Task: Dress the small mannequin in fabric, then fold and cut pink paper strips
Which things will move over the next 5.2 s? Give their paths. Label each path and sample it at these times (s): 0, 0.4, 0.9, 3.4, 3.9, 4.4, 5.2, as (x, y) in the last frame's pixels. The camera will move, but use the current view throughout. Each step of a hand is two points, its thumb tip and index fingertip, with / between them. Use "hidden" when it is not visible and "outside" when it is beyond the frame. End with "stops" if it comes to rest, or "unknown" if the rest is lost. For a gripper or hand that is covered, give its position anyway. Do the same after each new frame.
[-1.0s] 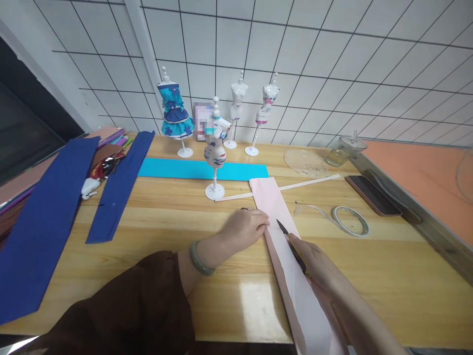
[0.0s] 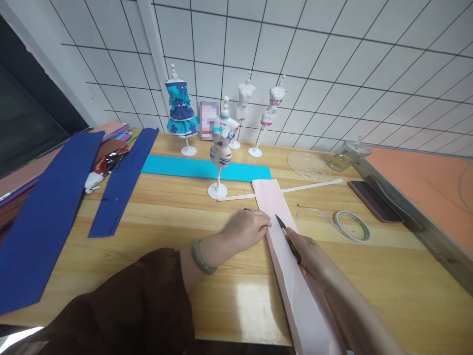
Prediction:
yellow and black thread snips: (290, 241) (289, 240) (289, 235) (279, 214) (278, 211) stops
narrow pink paper strip: (299, 291) (299, 291) (299, 290) (298, 281) (297, 280) (298, 276) (294, 273)
left hand: (266, 226)/(272, 229) (266, 226)/(272, 229) (266, 226)/(273, 228) (266, 225)/(273, 229) (266, 225)/(274, 228) (267, 225)/(274, 229) (259, 215)/(272, 207)
right hand: (284, 228)/(289, 252) (284, 228)/(290, 251) (283, 224)/(286, 244) (278, 210)/(280, 229) unknown

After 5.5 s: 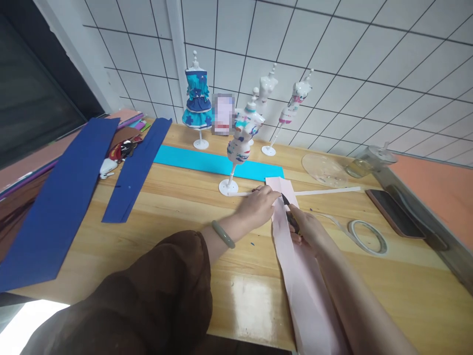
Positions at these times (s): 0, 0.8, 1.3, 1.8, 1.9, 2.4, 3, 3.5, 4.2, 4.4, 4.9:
yellow and black thread snips: (290, 213) (295, 215) (292, 214) (291, 209) (291, 208) (290, 205) (289, 204) (289, 204) (286, 197) (286, 197) (284, 192)
narrow pink paper strip: (296, 276) (290, 270) (289, 270) (290, 267) (289, 266) (289, 264) (289, 264) (290, 263) (287, 262) stops
left hand: (269, 205)/(282, 197) (277, 192)/(269, 180) (273, 196)/(274, 181) stops
right hand: (287, 205)/(292, 224) (292, 206)/(297, 229) (287, 204)/(286, 219) (287, 200)/(289, 219) (287, 200)/(290, 220) (286, 201)/(289, 219) (286, 201)/(289, 219) (286, 200)/(289, 219) (284, 195)/(288, 213) (284, 195)/(288, 213) (283, 191)/(287, 209)

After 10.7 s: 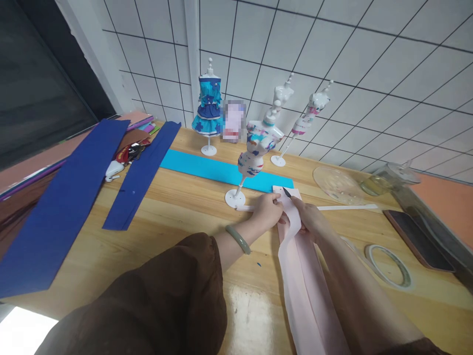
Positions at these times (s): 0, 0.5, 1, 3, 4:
yellow and black thread snips: (290, 197) (312, 221) (344, 256) (364, 264) (359, 300)
wide folded pink paper: (310, 266) (310, 266) (310, 266) (387, 266) outside
narrow pink paper strip: (293, 276) (292, 277) (295, 294) (241, 320) (239, 328)
left hand: (282, 205)/(282, 196) (281, 205)/(282, 196) (282, 205)/(276, 192) (221, 244)/(213, 219) (206, 235)/(201, 201)

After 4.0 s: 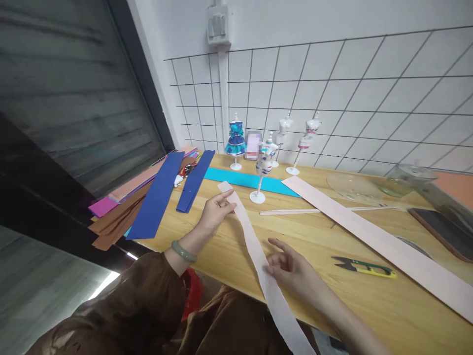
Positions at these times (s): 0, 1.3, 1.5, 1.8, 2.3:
narrow pink paper strip: (261, 264) (246, 243) (270, 242) (287, 250) (283, 254)
left hand: (238, 205)/(233, 190) (194, 192)/(191, 186) (208, 205)/(206, 202) (221, 220)/(223, 219) (215, 222)/(215, 220)
right hand: (266, 264)/(268, 240) (300, 287)/(288, 271) (350, 275)/(341, 265) (382, 278)/(382, 268) (393, 291)/(401, 279)

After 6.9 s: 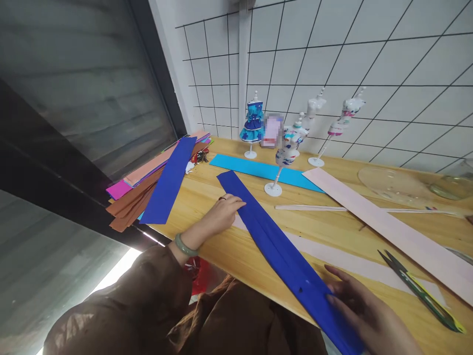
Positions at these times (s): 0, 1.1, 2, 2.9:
narrower dark blue folded paper: (281, 252) (273, 214) (274, 215) (284, 224)
left hand: (233, 212)/(248, 205) (247, 203)/(248, 206) (251, 201)/(247, 206) (222, 192)/(220, 191)
right hand: (331, 293)/(326, 269) (341, 262)/(330, 246) (335, 249)/(339, 231) unknown

